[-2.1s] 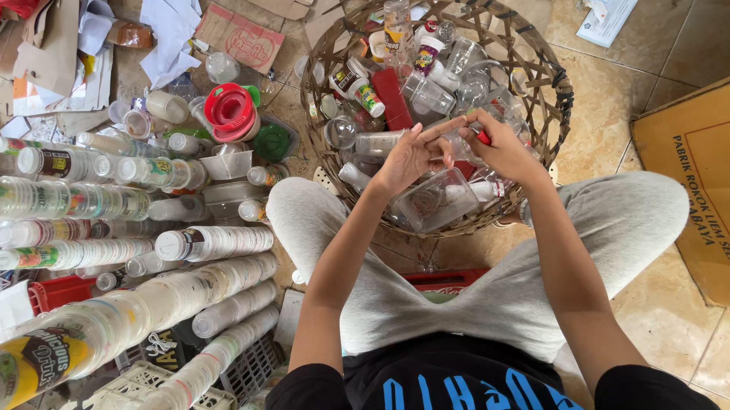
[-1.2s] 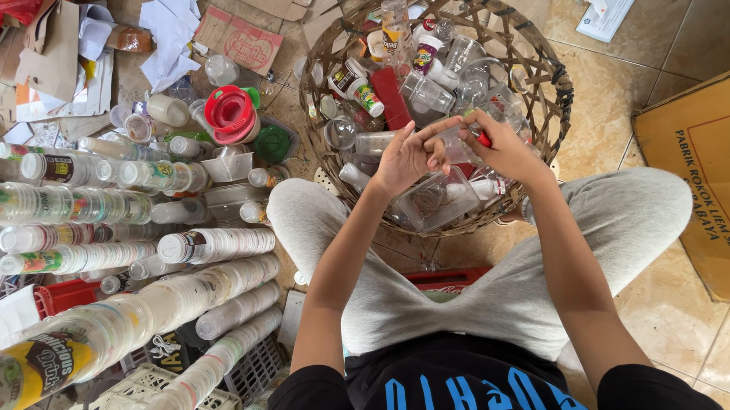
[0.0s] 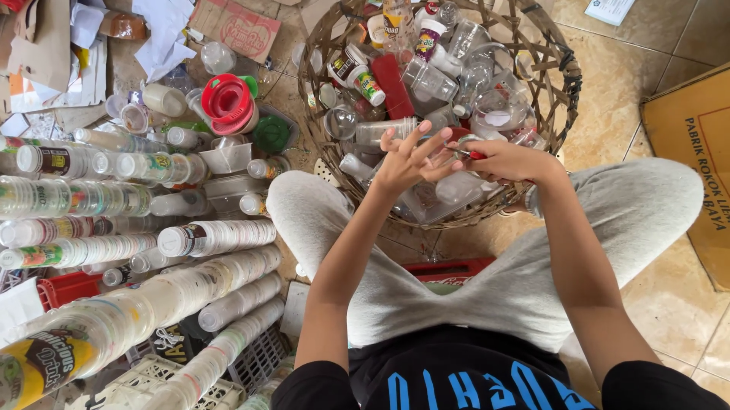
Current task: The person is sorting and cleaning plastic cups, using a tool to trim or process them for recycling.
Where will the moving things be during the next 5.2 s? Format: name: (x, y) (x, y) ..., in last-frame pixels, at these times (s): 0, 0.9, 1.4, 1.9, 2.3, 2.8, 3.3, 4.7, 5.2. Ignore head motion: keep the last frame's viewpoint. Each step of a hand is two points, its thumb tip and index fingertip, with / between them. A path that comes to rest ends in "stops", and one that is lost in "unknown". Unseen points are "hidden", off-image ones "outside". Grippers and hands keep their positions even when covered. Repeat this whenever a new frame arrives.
clear plastic cup with green-printed rim: (449, 177) (452, 172) (451, 117) (459, 99) (472, 79) (436, 94) (430, 84) (436, 96) (433, 98)
red utility knife: (470, 154) (475, 152) (497, 123) (520, 116) (520, 121) (488, 135) (471, 134) (473, 134) (479, 133)
left hand: (453, 143)/(464, 163) (449, 144)/(454, 156) (415, 103)/(418, 110) (407, 120)/(423, 127) (415, 117)/(431, 144) (442, 123)/(452, 133) (432, 115)/(447, 124) (446, 129)/(457, 156) (442, 130)/(457, 157)
right hand: (460, 165)/(476, 167) (466, 161)/(470, 168) (490, 122)/(481, 103) (506, 92)/(503, 99) (504, 96)/(502, 102) (464, 118)/(466, 118) (453, 137)/(465, 124) (456, 126)/(468, 124) (460, 127)/(471, 123)

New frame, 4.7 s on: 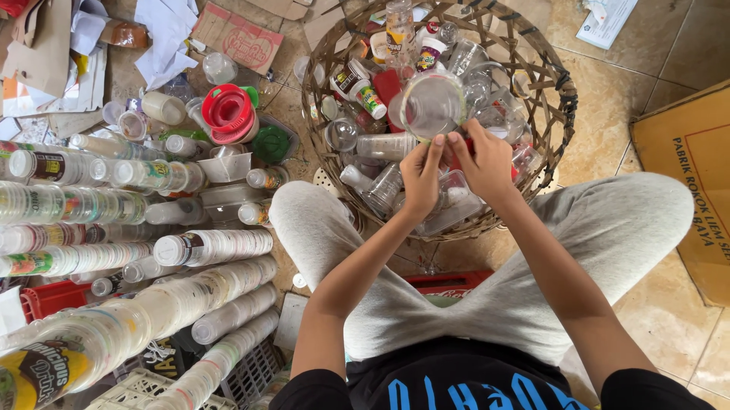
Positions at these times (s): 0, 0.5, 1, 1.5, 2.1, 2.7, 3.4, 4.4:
clear plastic cup with green-printed rim: (430, 106) (428, 108) (427, 111) (425, 113) (428, 116) (434, 106) (439, 104) (415, 109)
red utility knife: (465, 143) (472, 143) (477, 140) (474, 139) (475, 142) (479, 133) (475, 150) (550, 104)
left hand: (440, 138)/(450, 165) (436, 138)/(450, 165) (433, 140)/(448, 166) (427, 140)/(439, 160) (429, 144)/(437, 166) (426, 133)/(427, 157) (426, 122)/(430, 148) (409, 130)/(416, 150)
right hand: (449, 135)/(461, 134) (453, 137)/(464, 133) (461, 134)/(469, 130) (456, 131)/(464, 128) (459, 138)/(467, 134) (461, 134)/(466, 113) (440, 148)/(442, 147) (539, 85)/(539, 94)

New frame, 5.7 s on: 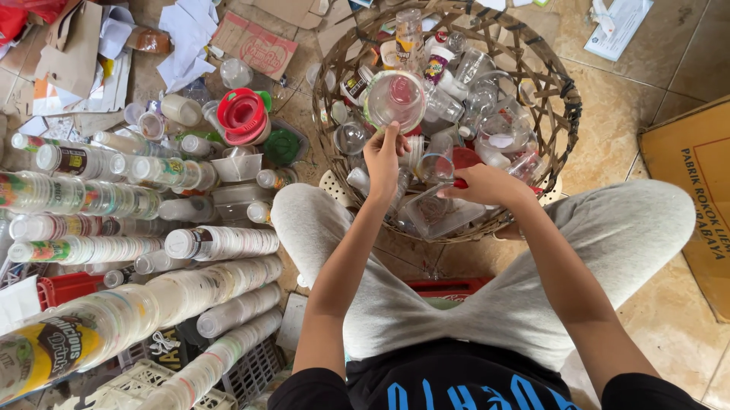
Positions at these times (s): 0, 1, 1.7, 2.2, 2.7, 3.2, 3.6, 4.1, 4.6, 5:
clear plastic cup with green-printed rim: (395, 101) (439, 116) (435, 119) (425, 115) (423, 109) (424, 105) (420, 107) (429, 108) (441, 110) (438, 113)
red utility knife: (459, 182) (486, 142) (481, 146) (482, 163) (481, 168) (482, 166) (477, 166) (477, 156) (481, 151) (481, 149)
left hand: (396, 125)/(402, 143) (436, 144)/(433, 160) (434, 146)/(434, 162) (426, 139)/(429, 159) (425, 133)/(430, 154) (423, 129)/(428, 154) (430, 131)/(442, 142) (434, 136)/(444, 143) stops
right hand: (443, 196)/(462, 193) (466, 139)/(473, 109) (463, 139)/(459, 122) (471, 138)/(459, 112) (470, 138)/(456, 119) (473, 132)/(458, 118) (467, 134)/(449, 120) (455, 150)/(455, 141) stops

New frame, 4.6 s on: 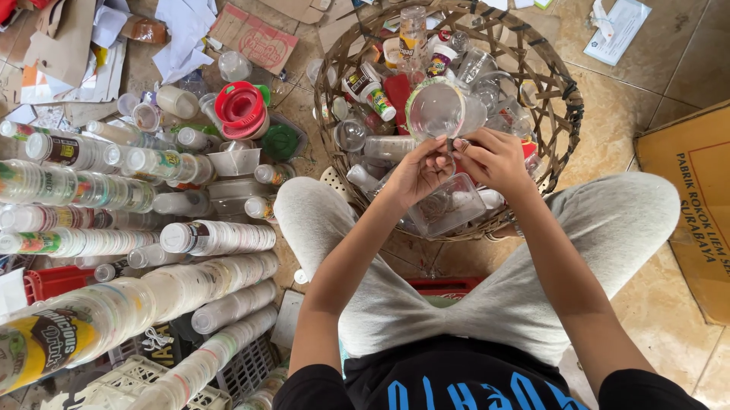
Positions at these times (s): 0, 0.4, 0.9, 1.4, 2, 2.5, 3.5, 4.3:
clear plastic cup with green-printed rim: (439, 110) (437, 113) (427, 114) (453, 123) (453, 117) (440, 112) (469, 143) (457, 148)
red utility knife: (479, 153) (479, 150) (481, 150) (506, 185) (511, 178) (517, 164) (514, 196) (511, 199)
left hand: (439, 136)/(446, 145) (436, 140)/(445, 147) (436, 138)/(441, 147) (462, 151)/(460, 191) (466, 147)/(470, 167) (469, 150)/(477, 170) (478, 179)/(487, 190) (472, 180)/(482, 189)
right hand: (457, 149)/(456, 147) (455, 150)/(451, 145) (456, 149)/(452, 143) (476, 174)/(477, 167) (484, 169)/(498, 153) (488, 151)/(504, 138) (490, 194)/(499, 191) (490, 190)/(494, 187)

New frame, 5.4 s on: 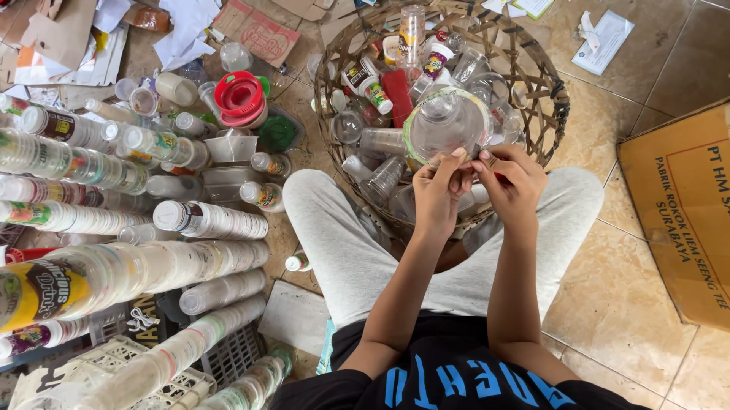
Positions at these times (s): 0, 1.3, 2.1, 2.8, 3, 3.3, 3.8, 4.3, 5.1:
clear plastic cup with green-printed rim: (447, 123) (430, 121) (416, 120) (405, 115) (406, 114) (403, 110) (399, 112) (409, 113) (441, 123)
red utility knife: (495, 163) (490, 167) (513, 164) (461, 176) (470, 204) (472, 189) (469, 175) (498, 158) (492, 166)
left hand: (457, 154)/(466, 165) (438, 149)/(446, 159) (417, 148)/(426, 160) (408, 141)/(417, 152) (408, 140)/(417, 151) (409, 139)/(419, 150) (405, 140)/(415, 150) (415, 144)/(430, 153) (446, 155)/(457, 165)
right hand: (474, 159)/(478, 157) (463, 147)/(463, 143) (491, 140)/(492, 146) (445, 182)/(455, 185) (461, 153)/(466, 170) (477, 156)/(464, 159) (476, 143)/(467, 143) (519, 152)/(524, 131) (469, 171)/(471, 169)

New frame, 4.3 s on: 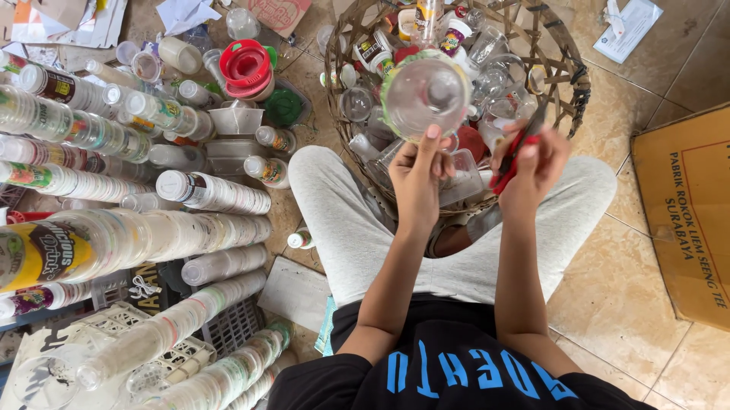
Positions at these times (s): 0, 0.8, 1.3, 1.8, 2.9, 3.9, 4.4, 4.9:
clear plastic cup with green-printed rim: (425, 98) (459, 111) (467, 116) (457, 116) (473, 118) (471, 126) (487, 108) (476, 104)
red utility knife: (516, 150) (509, 158) (515, 157) (506, 154) (517, 167) (525, 165) (531, 156) (512, 164)
left hand: (431, 131)/(445, 142) (462, 145)/(473, 156) (467, 149)/(478, 160) (466, 143)/(478, 154) (466, 148)/(472, 166) (458, 154)/(456, 168) (471, 145)/(461, 144) (478, 138)/(462, 150)
right hand: (538, 145)/(545, 123) (485, 163)/(487, 160) (489, 160)/(492, 155) (485, 154)/(485, 154) (513, 168)/(515, 154) (545, 160)/(518, 127) (514, 142)/(523, 135) (526, 158)/(504, 145)

